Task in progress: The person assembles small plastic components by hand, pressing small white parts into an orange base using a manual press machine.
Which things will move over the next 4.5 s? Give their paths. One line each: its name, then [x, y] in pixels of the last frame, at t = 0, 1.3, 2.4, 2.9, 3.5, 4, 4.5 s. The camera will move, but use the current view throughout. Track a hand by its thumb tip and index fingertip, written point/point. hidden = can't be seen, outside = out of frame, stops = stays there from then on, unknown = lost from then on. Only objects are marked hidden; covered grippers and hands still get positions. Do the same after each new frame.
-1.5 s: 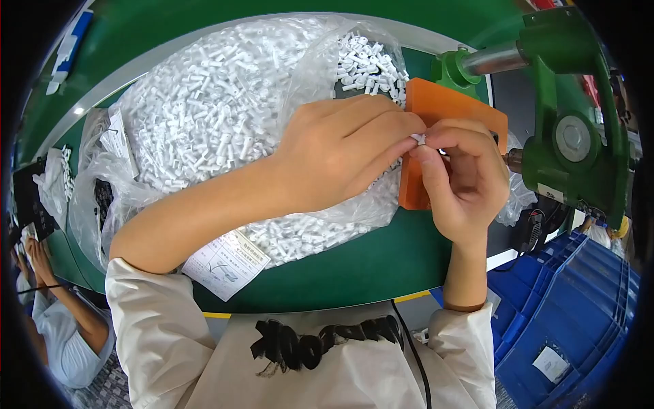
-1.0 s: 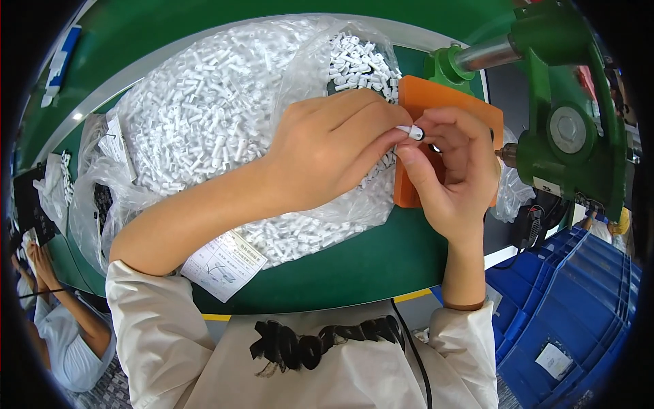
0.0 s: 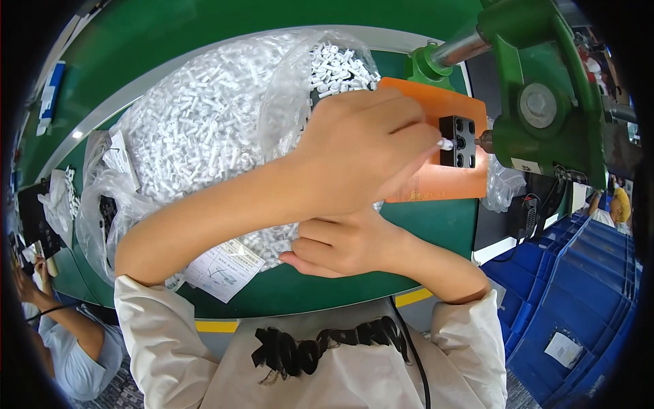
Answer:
small white plastic part: [445, 144] hidden hidden hidden [455, 142] [464, 144] [462, 141]
left hand: [414, 148]/[419, 137] [416, 156]/[433, 138] [413, 153]/[439, 135] [413, 159]/[442, 135] [408, 144]/[400, 135] [426, 148]/[406, 148] [422, 149]/[409, 148]
right hand: [290, 250]/[318, 249] [295, 252]/[315, 246] [295, 248]/[312, 244] [294, 247]/[312, 242] [296, 246]/[321, 245] [602, 304]/[609, 266] unknown

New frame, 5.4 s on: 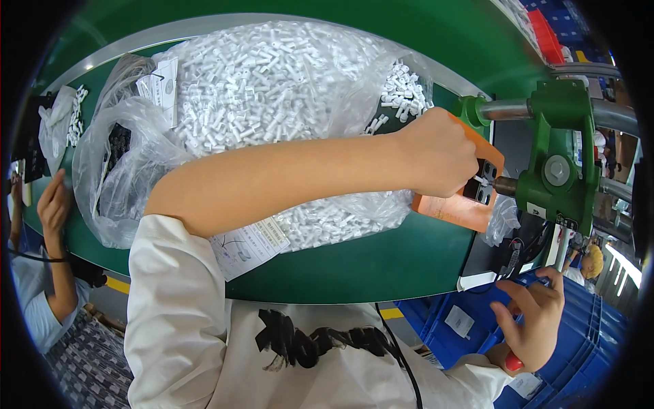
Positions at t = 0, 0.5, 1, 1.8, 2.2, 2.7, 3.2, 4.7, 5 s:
metal press lever with red tip: [559, 264] [538, 263] [534, 263] [549, 261] [603, 233] [598, 232] hidden hidden hidden
left hand: [452, 170]/[437, 167] [450, 172]/[435, 165] [447, 172]/[433, 166] [453, 171]/[455, 165] [456, 177]/[458, 169] [455, 174]/[454, 166] [358, 176]/[349, 166] [196, 165]/[200, 150] [205, 160]/[211, 145]
right hand: [495, 307]/[504, 292] [470, 277]/[473, 255] [462, 277]/[457, 256] [505, 339]/[506, 325] [608, 271]/[612, 242] [590, 259]/[605, 242] [366, 289]/[359, 286] [307, 291]/[295, 289] [298, 299]/[298, 291]

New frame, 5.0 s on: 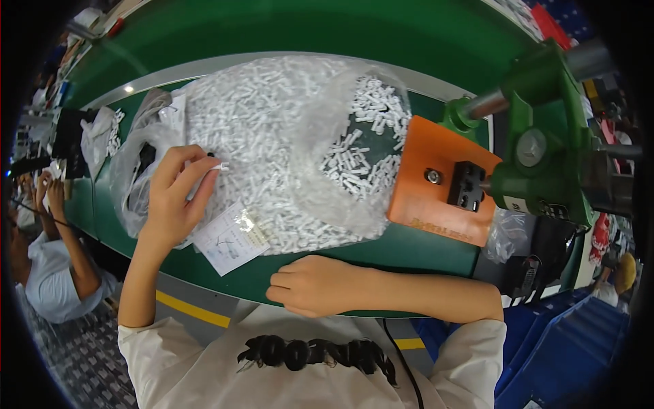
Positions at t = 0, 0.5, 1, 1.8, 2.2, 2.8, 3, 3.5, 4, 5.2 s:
small white plastic part: [220, 167] [222, 162] [222, 176] [221, 198] [215, 197] [432, 203] [433, 190] [420, 188] [425, 198] hidden
left hand: [209, 173]/[211, 161] [214, 167]/[218, 156] [213, 170]/[221, 157] [212, 203]/[215, 193] [204, 201]/[207, 194] [408, 213]/[420, 205] [416, 200]/[425, 196] [399, 188]/[409, 178] [393, 202]/[410, 184] [394, 208]/[412, 196]
right hand: [289, 304]/[288, 296] [289, 306]/[288, 297] [292, 306]/[287, 297] [293, 303]/[285, 295] [304, 305]/[304, 297] [403, 224]/[427, 206] [416, 208]/[432, 196] [423, 211]/[434, 202] [423, 209]/[432, 201] [423, 213]/[429, 205]

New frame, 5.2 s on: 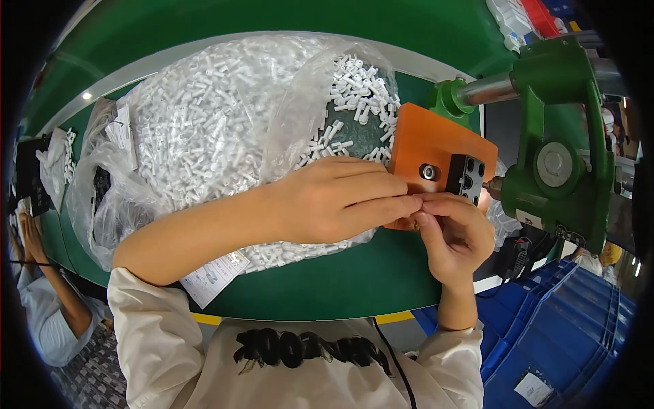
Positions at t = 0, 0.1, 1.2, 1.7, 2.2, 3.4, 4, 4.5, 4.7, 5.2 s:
left hand: [385, 211]/[407, 199] [385, 210]/[408, 199] [398, 190]/[412, 176] [392, 200]/[411, 188] [385, 196]/[407, 187] [396, 202]/[411, 188] [383, 190]/[404, 170] [378, 200]/[399, 172] [376, 200]/[399, 173] [378, 198]/[392, 178]
right hand: [416, 212]/[424, 205] [417, 213]/[424, 205] [495, 229]/[495, 219] [506, 220]/[497, 202] [498, 202]/[501, 184] [513, 245]/[513, 239] [414, 196]/[413, 188] [413, 197]/[416, 189] [415, 193]/[419, 187] [413, 198]/[415, 194]

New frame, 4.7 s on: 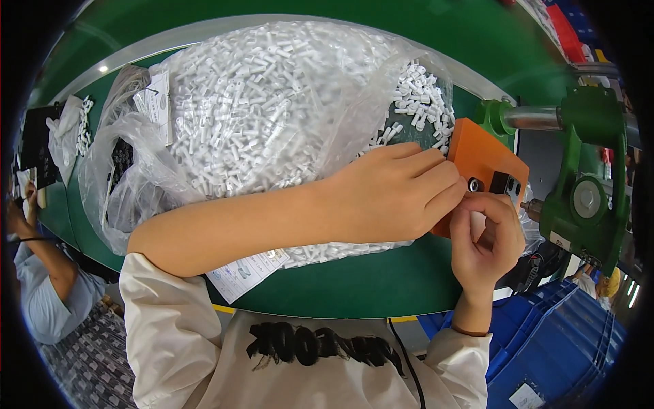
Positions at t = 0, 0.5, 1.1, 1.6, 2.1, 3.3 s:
left hand: [423, 206]/[449, 183] [425, 204]/[442, 187] [423, 205]/[442, 185] [422, 204]/[442, 183] [449, 231]/[467, 218] [441, 211]/[463, 194]
right hand: [459, 203]/[466, 199] [456, 208]/[462, 205] [457, 203]/[465, 200] [456, 201]/[463, 200] [455, 244]/[478, 207] [483, 236]/[482, 206]

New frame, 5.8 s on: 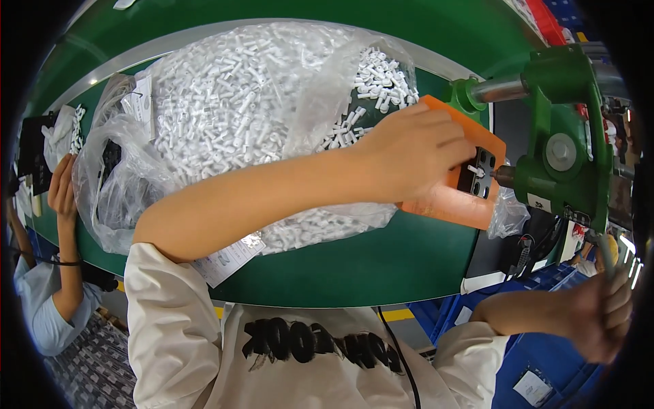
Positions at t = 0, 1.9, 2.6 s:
left hand: [445, 170]/[466, 157] [460, 181]/[451, 170] [72, 171]/[70, 172]

